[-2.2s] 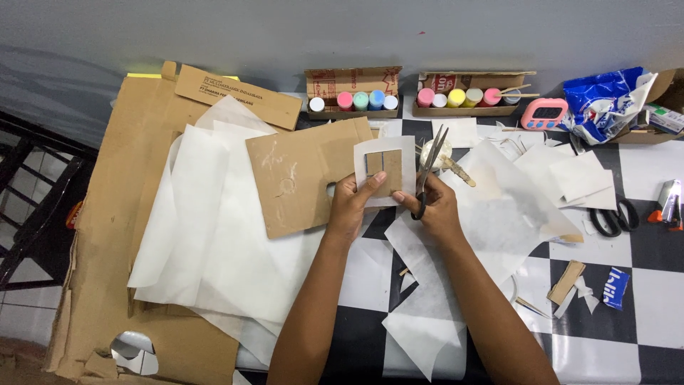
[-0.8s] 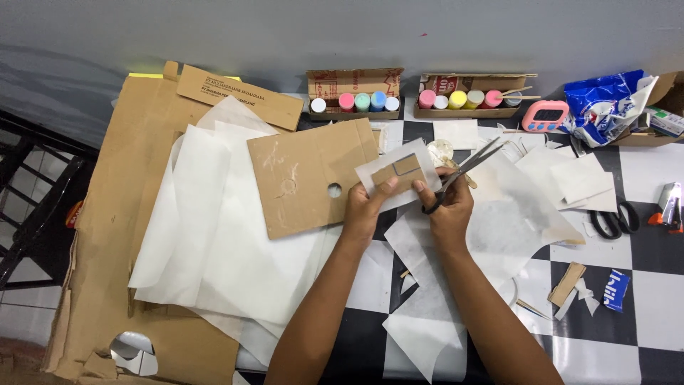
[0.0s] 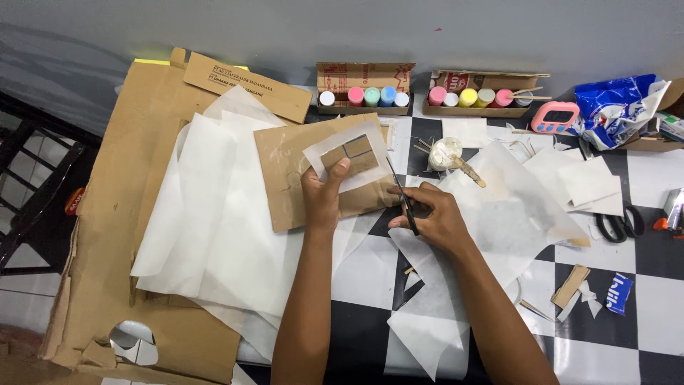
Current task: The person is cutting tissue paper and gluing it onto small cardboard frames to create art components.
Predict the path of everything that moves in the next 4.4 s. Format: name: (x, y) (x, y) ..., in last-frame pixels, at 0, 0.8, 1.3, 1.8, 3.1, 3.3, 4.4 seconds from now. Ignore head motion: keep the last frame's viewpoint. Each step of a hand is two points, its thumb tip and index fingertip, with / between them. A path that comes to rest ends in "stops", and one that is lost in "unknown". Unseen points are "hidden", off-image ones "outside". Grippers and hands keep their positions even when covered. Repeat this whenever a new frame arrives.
small cardboard piece on tissue paper square: (348, 157) (351, 158) (352, 159) (359, 162) (366, 166) (368, 168) (374, 170)
black-handled scissors with long blades: (402, 195) (404, 195) (405, 194) (409, 195) (412, 192) (413, 193) (417, 195)
left hand: (347, 155)/(342, 151) (351, 155)/(344, 147) (351, 155)/(346, 148) (359, 159)/(353, 150) (367, 165)/(362, 154) (370, 166)/(366, 155) (373, 167)/(370, 158)
right hand: (388, 222)/(393, 190) (390, 219)/(394, 191) (391, 216)/(396, 193) (390, 220)/(395, 191) (394, 213)/(401, 191) stops

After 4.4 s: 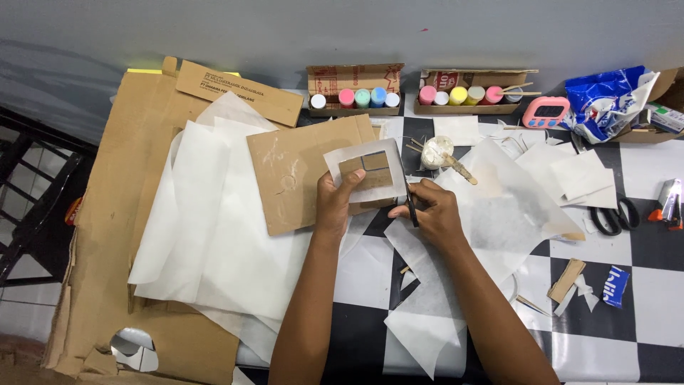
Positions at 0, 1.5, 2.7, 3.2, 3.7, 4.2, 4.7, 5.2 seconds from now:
small cardboard piece on tissue paper square: (366, 171) (350, 158) (400, 180) (394, 187) (384, 181) (376, 173) stops
black-handled scissors with long blades: (409, 195) (450, 251) (475, 269) stops
wooden glue spreader stick: (458, 168) (458, 168) (458, 168) (458, 168) (458, 168) (458, 168) (457, 167) (453, 155)
left hand: (365, 168)/(362, 159) (348, 158)/(337, 144) (404, 190)/(387, 186) (399, 191)/(403, 182) (384, 180)/(389, 172) (375, 171)/(378, 168) (380, 172)/(382, 166) (381, 171)/(383, 165)
right hand: (390, 210)/(399, 195) (447, 267)/(460, 245) (401, 191)/(407, 184) (398, 198)/(402, 192) (412, 189)/(417, 191) (453, 174)/(473, 160) (461, 164)/(461, 159) (451, 150)/(450, 148)

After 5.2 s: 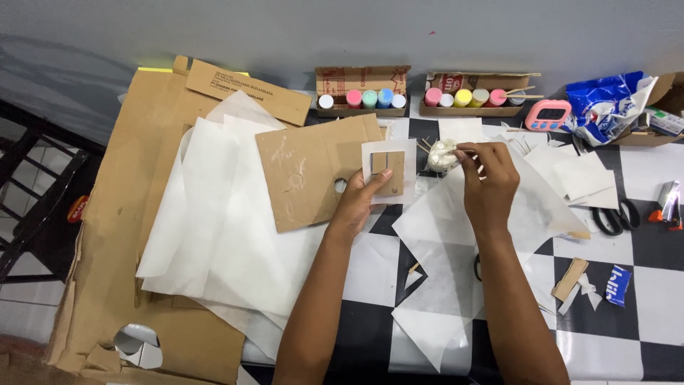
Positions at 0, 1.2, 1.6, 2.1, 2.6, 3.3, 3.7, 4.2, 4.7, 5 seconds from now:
wooden glue spreader stick: (461, 153) (431, 166) (435, 163) (417, 171) (417, 169) (421, 167) (422, 166) (420, 169) (426, 165) (419, 168)
left hand: (390, 168)/(392, 163) (396, 177)/(390, 166) (402, 182)/(397, 167) (400, 186)/(399, 171) (401, 185)/(401, 173) stops
right hand: (459, 148)/(458, 146) (453, 175)/(452, 166) (455, 175)/(454, 168) (433, 184)/(437, 176) (436, 182)/(440, 173) (440, 180)/(444, 173) (442, 180)/(446, 174) (439, 181)/(443, 174) (444, 178)/(448, 170) (439, 180)/(444, 172)

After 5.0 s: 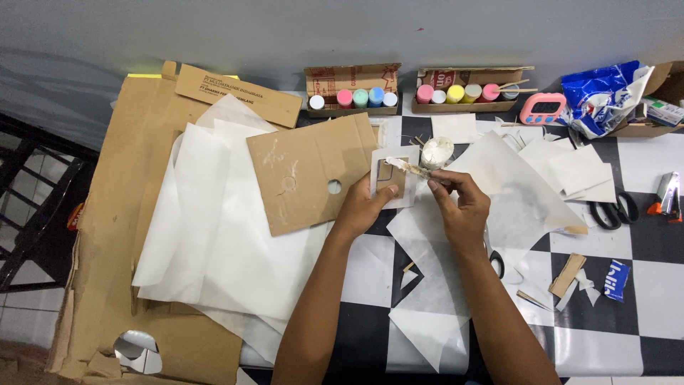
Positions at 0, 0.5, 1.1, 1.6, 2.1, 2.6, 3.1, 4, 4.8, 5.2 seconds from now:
wooden glue spreader stick: (410, 168) (417, 165) (416, 166) (423, 162) (422, 165) (414, 168) (410, 169) (408, 172) (419, 165) (423, 167)

